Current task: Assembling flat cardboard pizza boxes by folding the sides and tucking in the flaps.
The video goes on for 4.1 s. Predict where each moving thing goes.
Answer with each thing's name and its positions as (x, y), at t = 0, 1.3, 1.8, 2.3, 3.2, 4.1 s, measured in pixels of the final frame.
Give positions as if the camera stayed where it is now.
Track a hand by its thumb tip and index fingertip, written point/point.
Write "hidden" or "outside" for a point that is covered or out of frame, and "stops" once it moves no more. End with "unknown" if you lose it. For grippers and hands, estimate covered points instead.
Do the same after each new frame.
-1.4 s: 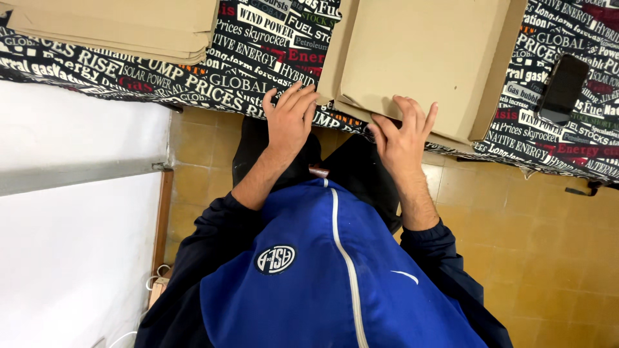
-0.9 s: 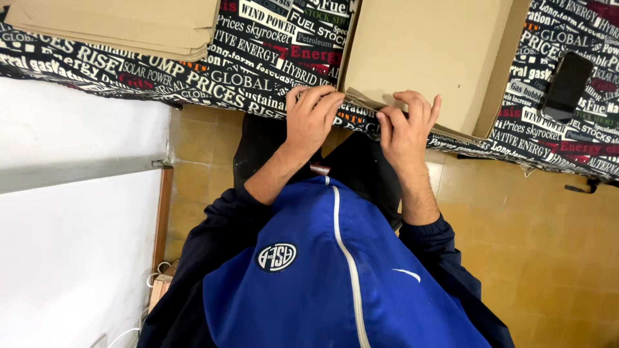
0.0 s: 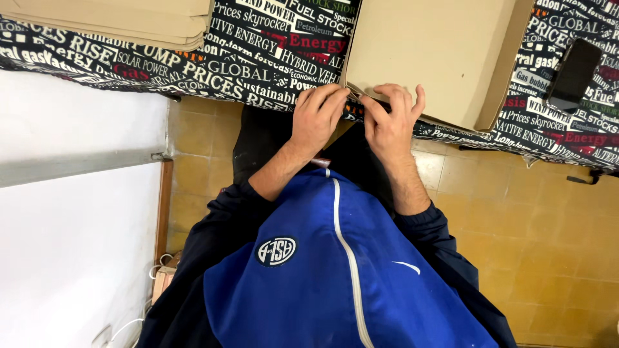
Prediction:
brown cardboard pizza box: (435, 43) (412, 34) (407, 41) (408, 35) (410, 43) (414, 43)
left hand: (344, 99)/(349, 89) (377, 129)/(389, 119) (308, 86)/(307, 70) (305, 82)/(302, 78) (302, 77)/(304, 74) (317, 100)/(328, 87)
right hand: (368, 100)/(362, 99) (397, 126)/(399, 101) (386, 118)/(400, 96) (388, 116)/(401, 94) (387, 118)/(400, 97) (389, 113)/(395, 97)

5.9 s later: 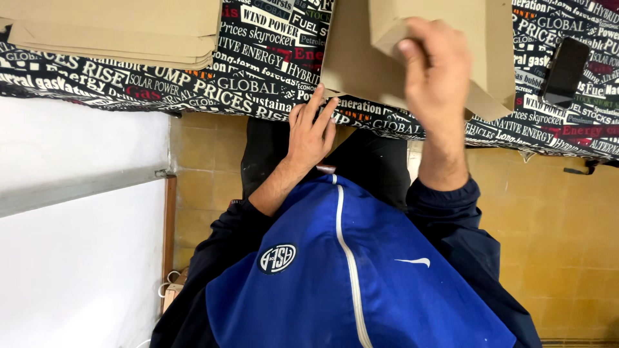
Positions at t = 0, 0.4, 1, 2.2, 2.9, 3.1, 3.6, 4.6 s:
brown cardboard pizza box: (426, 43) (483, 57) (419, 53) (416, 40) (412, 45) (412, 44) (409, 43) (419, 41)
left hand: (331, 117)/(336, 99) (360, 151)/(343, 108) (339, 105)/(322, 73) (337, 77)/(324, 50) (336, 79)/(320, 51) (334, 76)/(319, 50) (329, 73)/(319, 49) (368, 125)/(363, 99)
right hand: (407, 40)/(405, 28) outside (482, 142)/(499, 139) (457, 113)/(492, 94) (461, 118)/(472, 92) (464, 118)/(477, 86) (458, 113)/(467, 91) (463, 105)/(490, 94)

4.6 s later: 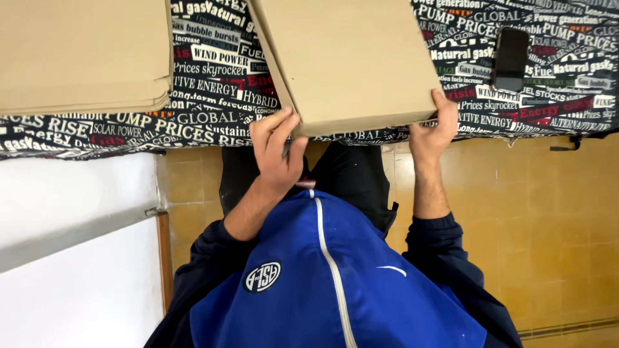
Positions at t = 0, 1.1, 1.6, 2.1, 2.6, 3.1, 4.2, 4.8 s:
brown cardboard pizza box: (348, 53) outside outside hidden hidden hidden hidden hidden
brown cardboard pizza box blank: (83, 48) (83, 48) (83, 48) (83, 48) (83, 48) (83, 48) (60, 65) (129, 69)
left hand: (306, 138)/(296, 115) (269, 102)/(265, 90) (269, 100)/(263, 86) (266, 100)/(261, 87) (255, 103)/(252, 92) (148, 98)/(131, 83) (131, 73)/(118, 57) (248, 88)/(250, 78)
right hand: (412, 104)/(432, 91) outside outside outside (343, 102)/(343, 101) (339, 105)/(340, 105) (341, 106)/(341, 105) (341, 112)/(343, 104)

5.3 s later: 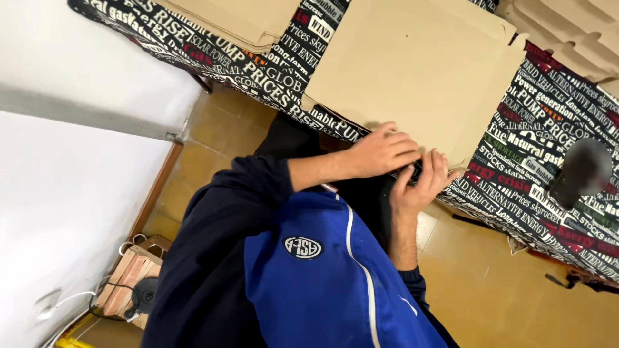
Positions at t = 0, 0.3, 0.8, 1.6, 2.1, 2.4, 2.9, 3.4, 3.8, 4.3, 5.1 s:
brown cardboard pizza box blank: (414, 75) (417, 70) (441, 70) (459, 82) (462, 89) (463, 90) (464, 91) (409, 88) (440, 85) (455, 87) (465, 94)
left hand: (411, 159)/(419, 153) (319, 119)/(323, 115) (311, 97)/(318, 93) (343, 104)/(343, 102) (354, 132)/(354, 125) (352, 134)/(358, 130) (346, 126)/(353, 113) (319, 98)/(324, 82) (391, 153)/(398, 142) (339, 124)/(343, 114) (365, 119)/(371, 116)
right hand: (412, 163)/(426, 151) (410, 155)/(428, 142) (410, 159)/(429, 145) (411, 158)/(431, 145) (404, 152)/(417, 141) (392, 149)/(405, 135) (365, 139)/(373, 127) (346, 167)/(343, 168) (434, 174)/(438, 163) (413, 162)/(427, 149) (415, 164)/(427, 152)

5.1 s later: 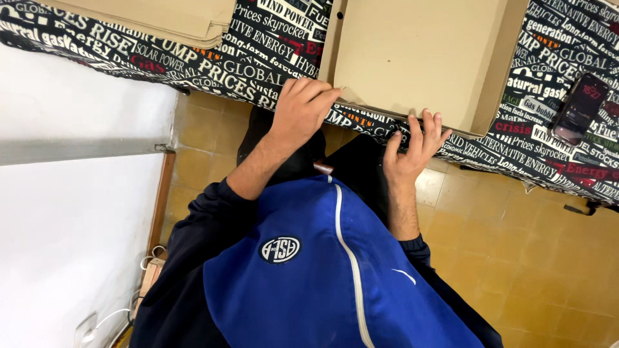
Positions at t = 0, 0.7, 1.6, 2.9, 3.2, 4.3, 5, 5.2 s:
brown cardboard pizza box blank: (424, 53) (420, 54) (383, 47) (450, 49) (457, 51) (457, 52) stops
left hand: (334, 96)/(340, 91) (310, 96)/(312, 70) (336, 105)/(342, 98) (356, 100)/(355, 98) (371, 99)/(371, 97) (359, 96)/(367, 83) (368, 101)/(376, 86) (368, 104)/(378, 88)
right hand: (400, 131)/(410, 116) (398, 131)/(411, 118) (427, 126)/(427, 122) (403, 102)/(407, 105) (402, 101)/(407, 103) (388, 102)/(393, 92) (382, 102)/(386, 91) (376, 104)/(384, 92)

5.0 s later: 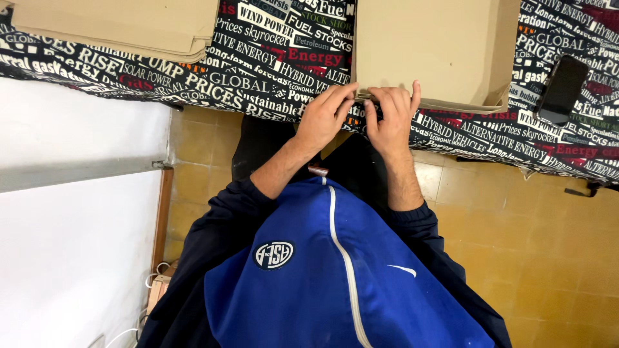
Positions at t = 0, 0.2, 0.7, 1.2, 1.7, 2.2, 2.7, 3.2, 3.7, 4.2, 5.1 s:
brown cardboard pizza box blank: (435, 44) (436, 46) (432, 48) (429, 50) (429, 57) (427, 60) (432, 62) (434, 60) (395, 72) (429, 61) (407, 56)
left hand: (352, 99)/(359, 83) (353, 102)/(361, 86) (353, 103)/(361, 88) (353, 105)/(358, 88) (356, 108)/(356, 93) (359, 106)/(355, 102) (364, 107)/(365, 100) (338, 88)/(339, 83) (285, 37)/(298, 8) (328, 79)/(330, 62) (318, 81)/(318, 71)
right hand: (366, 99)/(369, 88) (361, 101)/(367, 89) (365, 90)/(366, 90) (361, 91)/(361, 93) (368, 89)/(371, 94) (370, 91)/(366, 92) (369, 91)/(366, 91) (359, 108)/(360, 100) (362, 168)/(354, 171) (425, 154)/(447, 140) (397, 99)/(415, 107)

